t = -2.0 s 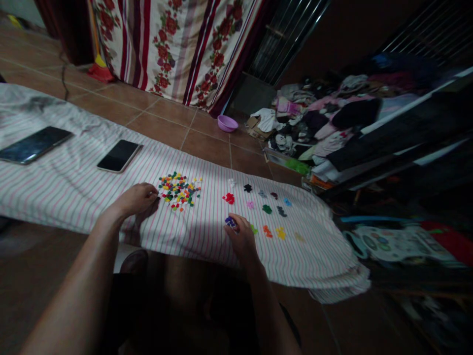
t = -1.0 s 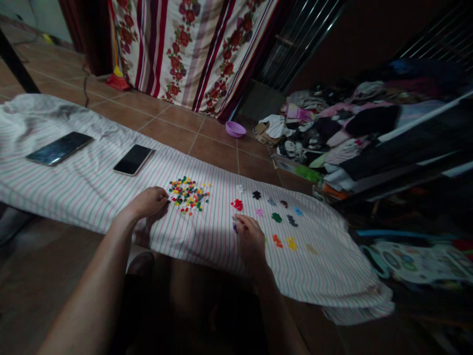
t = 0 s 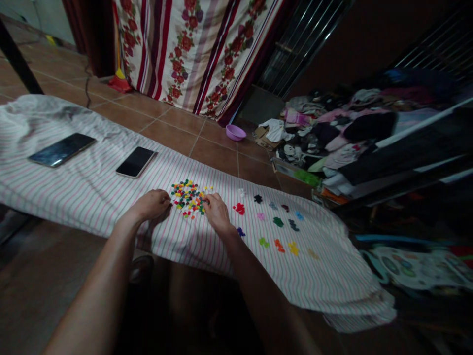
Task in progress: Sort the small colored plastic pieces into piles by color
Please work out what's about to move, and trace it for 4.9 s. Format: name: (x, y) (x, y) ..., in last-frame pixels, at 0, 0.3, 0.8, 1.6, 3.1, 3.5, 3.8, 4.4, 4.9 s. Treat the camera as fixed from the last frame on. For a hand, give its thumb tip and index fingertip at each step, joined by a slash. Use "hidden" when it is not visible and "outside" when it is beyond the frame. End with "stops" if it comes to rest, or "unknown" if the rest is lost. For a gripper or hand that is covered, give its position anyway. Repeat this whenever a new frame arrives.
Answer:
small dark gray plastic piece: hidden (203, 200) (210, 203) (288, 223) (294, 224) (299, 226) (299, 228) hidden hidden
right hand: (205, 204)/(201, 202) (206, 204)/(201, 201) (216, 211)/(209, 207) (291, 227)/(285, 222) (294, 226)/(290, 224) (303, 231)/(300, 224) (298, 236)/(299, 228) (301, 227)/(299, 222) (236, 207)/(229, 204)

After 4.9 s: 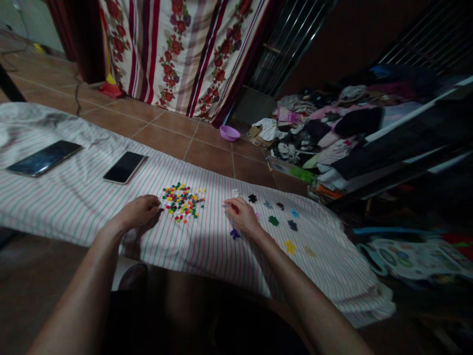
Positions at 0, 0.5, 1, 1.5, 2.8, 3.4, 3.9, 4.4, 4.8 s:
small dark gray plastic piece: hidden hidden (190, 199) (192, 198) (301, 230) (298, 228) (297, 228) hidden hidden
right hand: (229, 208)/(223, 205) (199, 202)/(191, 201) (194, 202)/(189, 202) (196, 201)/(190, 201) (305, 234)/(299, 230) (305, 235)/(298, 230) (300, 232)/(295, 227) (300, 230)/(297, 227) (279, 211)/(273, 207)

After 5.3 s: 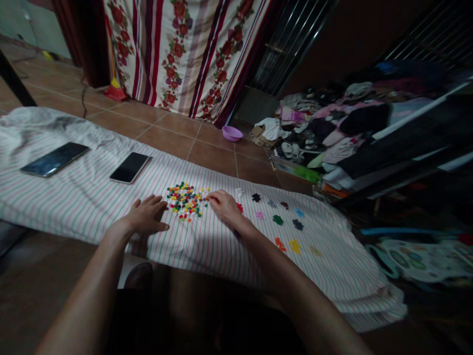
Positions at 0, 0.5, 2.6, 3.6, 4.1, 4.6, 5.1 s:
small dark gray plastic piece: hidden (193, 197) (303, 224) (298, 222) hidden hidden hidden
left hand: (166, 227)/(166, 204) (168, 226)/(167, 205) (163, 205)/(163, 211) (162, 202)/(161, 206) (163, 206)/(163, 209) (161, 208)/(163, 210) (158, 208)/(163, 209)
right hand: (213, 201)/(206, 200) (197, 201)/(192, 202) (306, 227)/(303, 225) (301, 224)/(296, 221) (264, 205)/(257, 203) (213, 199)/(207, 198) (196, 198)/(190, 197)

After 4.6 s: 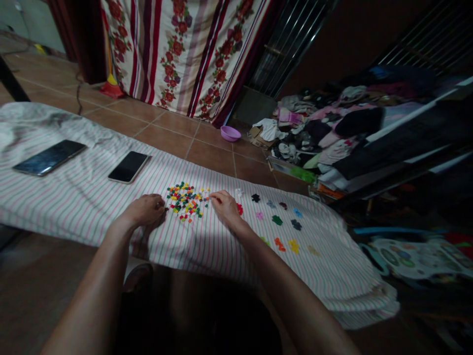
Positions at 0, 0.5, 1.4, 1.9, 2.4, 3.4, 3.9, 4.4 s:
small dark gray plastic piece: hidden hidden (194, 190) (203, 195) (226, 205) (303, 223) stops
right hand: (214, 199)/(208, 198) (196, 198)/(190, 197) (197, 195)/(193, 195) (206, 197)/(201, 197) (231, 209)/(224, 206) (304, 223)/(303, 222) (302, 226)/(299, 223) (302, 225)/(297, 222)

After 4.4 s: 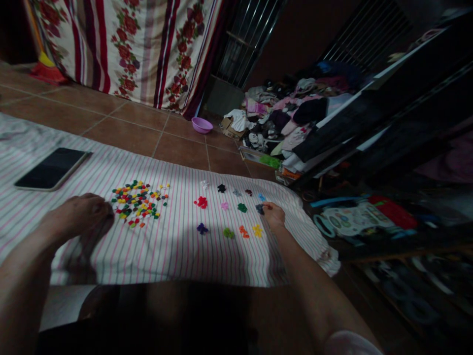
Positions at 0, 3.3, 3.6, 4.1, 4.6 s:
left hand: (100, 209)/(104, 213) (105, 212)/(108, 214) (103, 217)/(108, 215) (107, 217)/(109, 216) (108, 224)/(111, 216)
right hand: (265, 208)/(261, 206) (246, 196)/(239, 195) (212, 198)/(204, 197) (188, 218)/(178, 218) (161, 212)/(152, 209)

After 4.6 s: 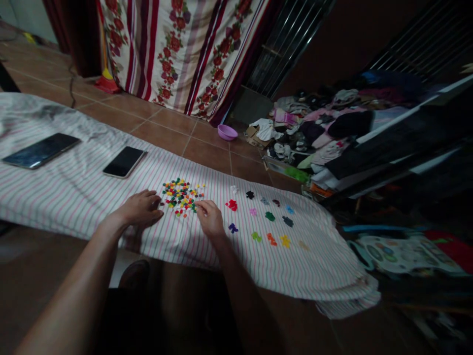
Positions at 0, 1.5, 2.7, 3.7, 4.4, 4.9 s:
small dark green plastic piece: hidden (192, 210) (277, 216) hidden hidden hidden
left hand: (161, 211)/(160, 205) (160, 208)/(157, 202) (157, 205)/(155, 200) (160, 203)/(158, 202) (158, 195)/(157, 199) (159, 189)/(160, 190)
right hand: (199, 209)/(192, 205) (194, 213)/(190, 215) (281, 217)/(275, 212) (262, 209)/(256, 203) (208, 201)/(200, 197) (204, 203)/(198, 200)

